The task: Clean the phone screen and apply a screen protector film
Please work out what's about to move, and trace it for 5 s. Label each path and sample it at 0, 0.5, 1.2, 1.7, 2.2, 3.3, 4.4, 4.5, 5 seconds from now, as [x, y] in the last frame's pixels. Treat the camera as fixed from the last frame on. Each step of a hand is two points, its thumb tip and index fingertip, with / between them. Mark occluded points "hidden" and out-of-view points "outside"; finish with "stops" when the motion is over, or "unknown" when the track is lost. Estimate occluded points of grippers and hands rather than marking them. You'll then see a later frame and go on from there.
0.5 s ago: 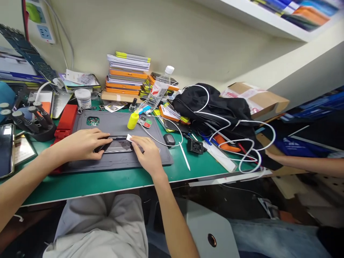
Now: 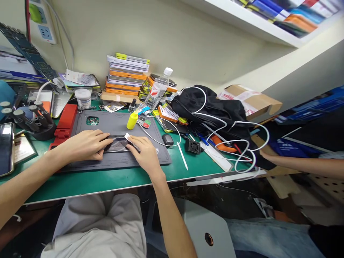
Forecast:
white cleaning wipe: [127, 136] [128, 136] [127, 136] [127, 137] [127, 135] [97, 140] [102, 135] [116, 135] [126, 145]
left hand: [100, 147]/[111, 143] [101, 148]/[108, 144] [101, 149]/[107, 145] [102, 149]/[107, 145] [107, 150]/[107, 144] [101, 124]/[107, 128] [94, 115]/[104, 127] [95, 116]/[104, 128] [96, 115]/[107, 127]
right hand: [127, 145]/[124, 138] [127, 145]/[124, 137] [128, 145]/[124, 138] [128, 145]/[124, 138] [127, 144]/[125, 137] [95, 150]/[93, 148] [103, 146]/[101, 138] [116, 145]/[112, 139] [127, 156]/[122, 147]

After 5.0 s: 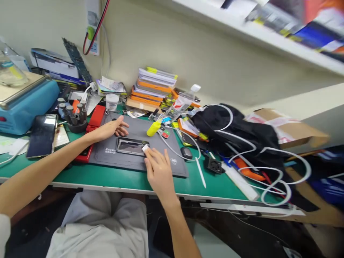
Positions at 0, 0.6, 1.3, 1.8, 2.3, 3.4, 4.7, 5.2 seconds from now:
white cleaning wipe: [146, 148] [142, 149] [143, 141] [142, 142] [143, 139] [141, 135] [145, 146] [150, 143]
left hand: [125, 115]/[128, 128] [125, 115]/[129, 131] [129, 121]/[126, 133] [125, 141]/[127, 138] [73, 163]/[72, 168] [124, 121]/[120, 125] [120, 126]/[120, 127] [126, 144]/[129, 141]
right hand: [146, 158]/[141, 150] [143, 159]/[140, 150] [140, 151]/[139, 143] [139, 153]/[139, 143] [139, 151]/[140, 140] [134, 144]/[137, 135] [144, 157]/[141, 147] [147, 151]/[144, 143]

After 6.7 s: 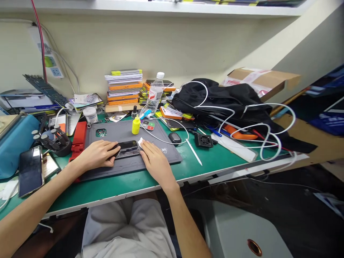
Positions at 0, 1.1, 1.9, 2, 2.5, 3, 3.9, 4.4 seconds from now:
white cleaning wipe: [141, 142] [141, 142] [146, 147] [144, 147] [135, 150] [134, 151] [123, 143] [119, 143]
clear screen protector film: [126, 149] [126, 149] [123, 137] [118, 132] [100, 119] [98, 118] stops
left hand: [113, 155]/[120, 149] [114, 155]/[122, 149] [112, 136]/[118, 137] [108, 132]/[116, 132] [94, 122]/[99, 118] [94, 122]/[98, 118] [95, 122]/[99, 118] [95, 121]/[96, 116]
right hand: [142, 152]/[138, 143] [141, 152]/[137, 144] [150, 149]/[144, 148] [150, 147]/[144, 147] [131, 162]/[131, 149] [126, 167]/[130, 150] [114, 159]/[119, 145] [107, 160]/[116, 145]

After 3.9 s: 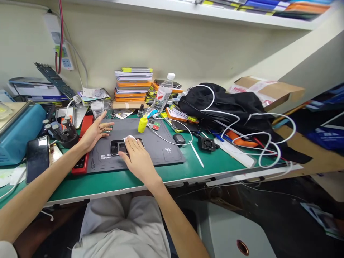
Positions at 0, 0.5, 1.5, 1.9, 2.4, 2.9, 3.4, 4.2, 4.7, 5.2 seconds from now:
white cleaning wipe: [128, 139] [124, 139] [110, 148] [122, 142] [135, 146] [148, 148] hidden hidden hidden hidden
clear screen protector film: [106, 111] [106, 111] [105, 112] [108, 113] [112, 118] [125, 138] [127, 143] [130, 145] stops
left hand: [103, 116]/[106, 113] [103, 115]/[103, 110] [106, 119]/[101, 109] [108, 121]/[103, 109] [115, 128]/[116, 118] [121, 143]/[127, 137] [123, 150]/[129, 144] [124, 154]/[131, 146] stops
right hand: [118, 154]/[124, 141] [112, 155]/[121, 140] [102, 162]/[107, 147] [115, 155]/[120, 142] [133, 154]/[132, 143] [155, 149]/[147, 147] [142, 147]/[136, 131] [144, 153]/[137, 139] stops

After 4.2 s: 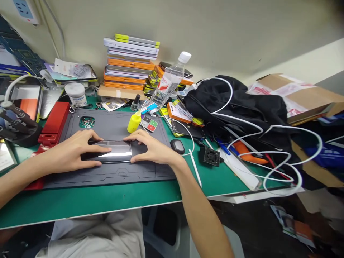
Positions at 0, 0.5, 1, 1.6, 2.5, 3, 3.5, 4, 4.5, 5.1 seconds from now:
right hand: [128, 162]/[122, 141] [128, 162]/[123, 143] [128, 162]/[123, 143] [132, 155]/[122, 142] [128, 155]/[123, 143] [128, 154]/[123, 143] [130, 149]/[123, 143] [128, 149]/[123, 143] [126, 149]/[123, 143] [123, 149]/[124, 144]

